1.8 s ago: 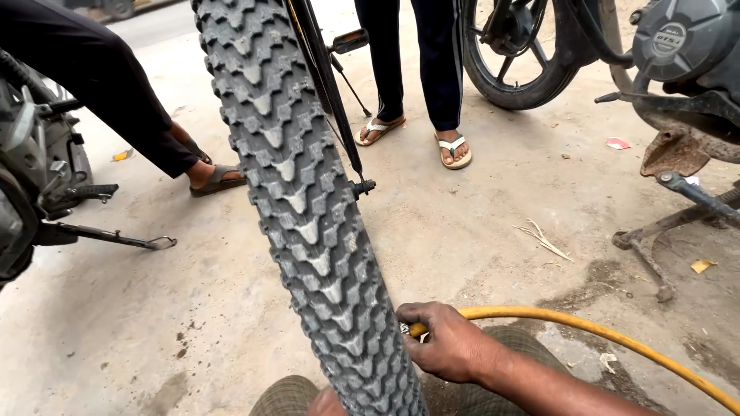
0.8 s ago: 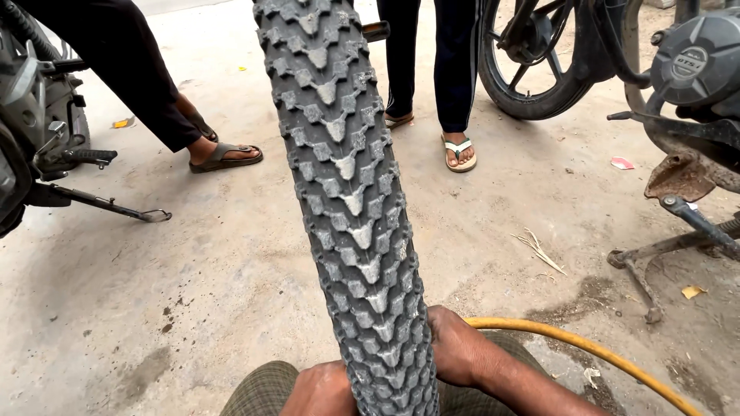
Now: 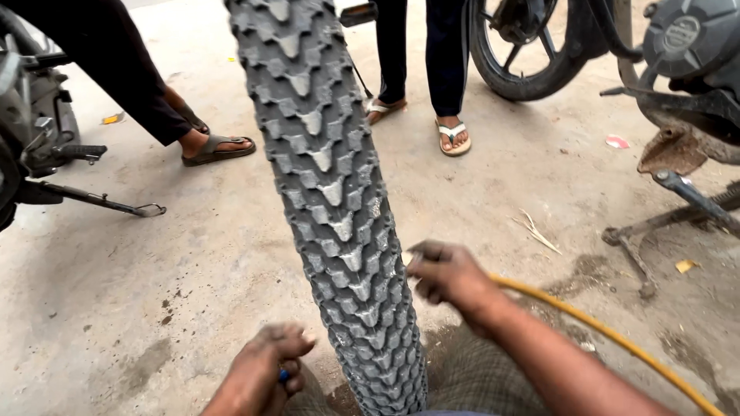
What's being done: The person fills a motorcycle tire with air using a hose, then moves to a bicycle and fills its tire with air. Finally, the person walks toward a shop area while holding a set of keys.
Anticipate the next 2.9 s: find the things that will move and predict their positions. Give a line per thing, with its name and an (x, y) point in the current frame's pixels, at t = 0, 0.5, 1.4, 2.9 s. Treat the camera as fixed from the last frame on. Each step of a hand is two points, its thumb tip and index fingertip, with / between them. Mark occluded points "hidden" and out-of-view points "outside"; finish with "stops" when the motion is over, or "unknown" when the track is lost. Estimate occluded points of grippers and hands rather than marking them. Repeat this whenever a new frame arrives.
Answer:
yellow air hose with brass nozzle: (572, 312) (565, 335) (554, 334) (503, 351)
black bicycle with knobby tires: (330, 191) (330, 191) (330, 191) (342, 174)
left hand: (317, 366)/(305, 327) (339, 323)/(339, 322) (358, 314)/(356, 296) (350, 307)/(371, 309)
right hand: (411, 275)/(406, 268) (438, 305)/(435, 318) (433, 297)/(432, 313) (403, 323)/(385, 294)

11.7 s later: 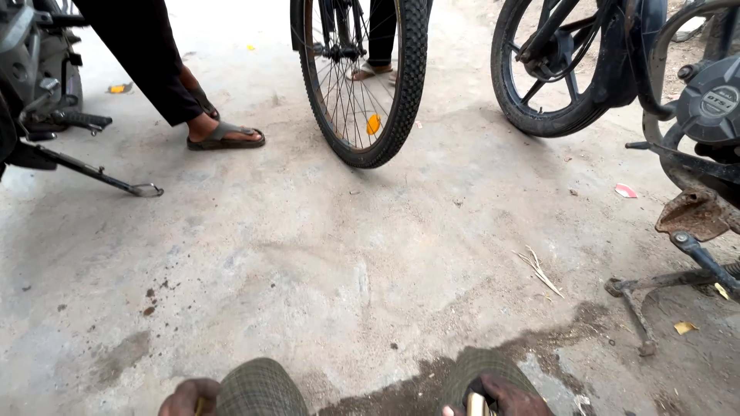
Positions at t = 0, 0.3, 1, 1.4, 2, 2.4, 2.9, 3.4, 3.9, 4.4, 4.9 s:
yellow air hose with brass nozzle: (476, 404) (475, 398) (475, 402) (473, 401) (475, 400) (474, 400) (471, 398) (470, 396) (469, 395) (476, 397) (475, 385)
right hand: (463, 402)/(481, 372) (446, 392)/(471, 378) (447, 395)/(472, 376) (444, 396)/(469, 386) (446, 393)/(469, 394) (446, 391)/(469, 387) (444, 392)/(467, 375) (441, 392)/(465, 380) (442, 391)/(466, 373) (447, 390)/(468, 384) (441, 384)/(468, 374)

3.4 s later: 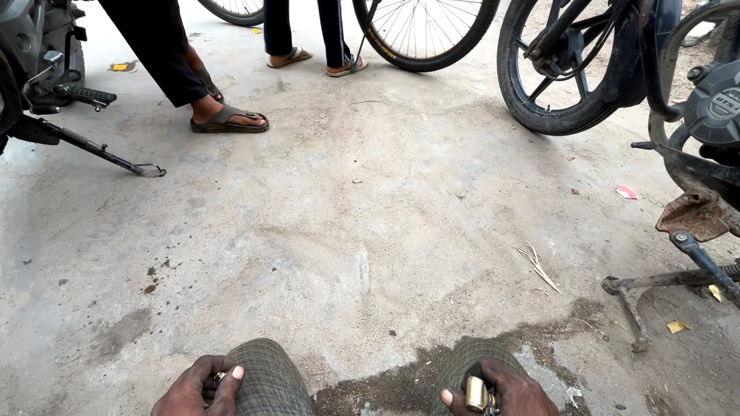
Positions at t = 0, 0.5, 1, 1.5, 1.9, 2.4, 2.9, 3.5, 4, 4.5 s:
yellow air hose with brass nozzle: (478, 394) (476, 393) (483, 396) (483, 384) (496, 381) (506, 265) (439, 211) (336, 235) (414, 220) (413, 253)
black bicycle with knobby tires: (410, 21) (410, 21) (410, 21) (410, 21) (410, 21) (410, 21) (410, 21) (448, 104) (464, 101) (464, 101)
small brass valve tool: (219, 376) (220, 374) (219, 366) hidden hidden hidden (407, 154) (268, 173) (378, 128) hidden
left hand: (239, 369)/(231, 369) (241, 371)/(229, 365) (228, 367)/(221, 343) (259, 316)/(256, 313) (433, 181)/(429, 194) (500, 233)/(503, 215) (391, 73)/(418, 84) (205, 78)/(247, 78) (387, 51)/(412, 69) unknown
right hand: (449, 388)/(472, 378) (450, 387)/(473, 372) (455, 386)/(474, 382) (450, 380)/(477, 372) (460, 386)/(484, 371) (483, 269)/(505, 250) (471, 245)/(468, 286) (475, 240)/(499, 234) (475, 203)/(522, 191) (391, 228)/(414, 198)

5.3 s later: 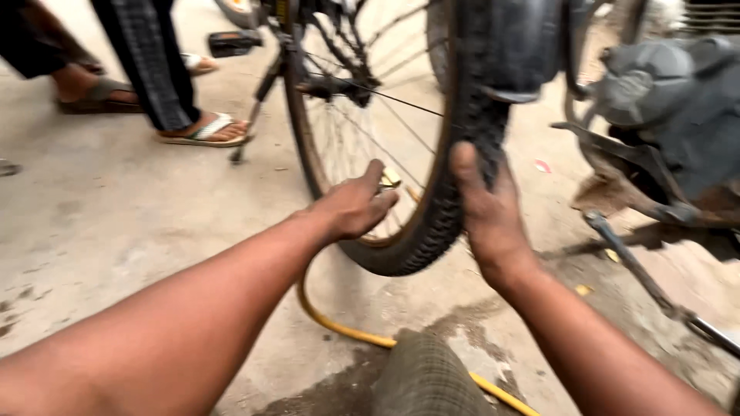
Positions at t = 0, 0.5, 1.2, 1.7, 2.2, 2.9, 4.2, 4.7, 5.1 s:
yellow air hose with brass nozzle: (335, 327) (338, 325) (331, 324) (331, 323) (330, 321) (330, 322) (335, 333) (333, 328) (360, 286)
black bicycle with knobby tires: (376, 92) (371, 103) (370, 110) (368, 103) (366, 97) (368, 93) (365, 106) (364, 106) (373, 67)
left hand: (394, 194)/(376, 162) (397, 202)/(382, 166) (381, 222)/(381, 169) (380, 224)/(379, 171) (377, 222)/(378, 170) (376, 221)/(379, 168) (383, 218)/(381, 175) (376, 217)/(376, 177) (416, 173)/(391, 164)
right hand: (467, 147)/(458, 141) (453, 130)/(449, 134) (453, 137)/(448, 129) (444, 138)/(448, 127) (443, 137)/(450, 127) (442, 135)/(450, 128) (446, 142)/(449, 135) (440, 148)/(448, 136) (476, 169)/(464, 159)

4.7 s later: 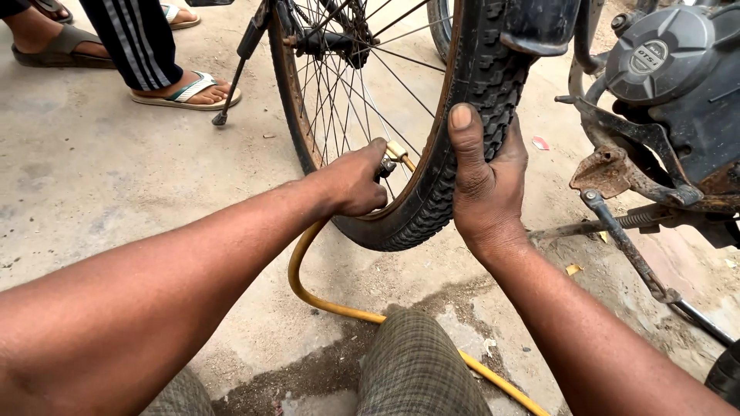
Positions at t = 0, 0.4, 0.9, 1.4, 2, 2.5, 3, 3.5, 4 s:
yellow air hose with brass nozzle: (321, 304) (354, 265) (373, 285) (385, 292) (356, 298) (349, 298) (345, 297) (344, 304) (336, 308)
black bicycle with knobby tires: (370, 58) (383, 12) (405, 17) (387, 24) (401, 28) (390, 36) (389, 32) (387, 46) (396, 39)
left hand: (372, 189)/(373, 144) (423, 143)/(393, 131) (463, 122)/(431, 171) (435, 143)/(398, 149) (381, 156)/(378, 139) (373, 160)/(384, 139) (374, 165)/(380, 152) (378, 172)/(377, 161) (303, 187)/(291, 166)
right hand: (458, 116)/(462, 102) (496, 143)/(476, 129) (479, 183)/(461, 176) (474, 183)/(458, 176) (480, 190)/(462, 181) (464, 176)/(496, 177) (463, 182)/(502, 184) (467, 183)/(501, 181) (478, 180)/(479, 169)

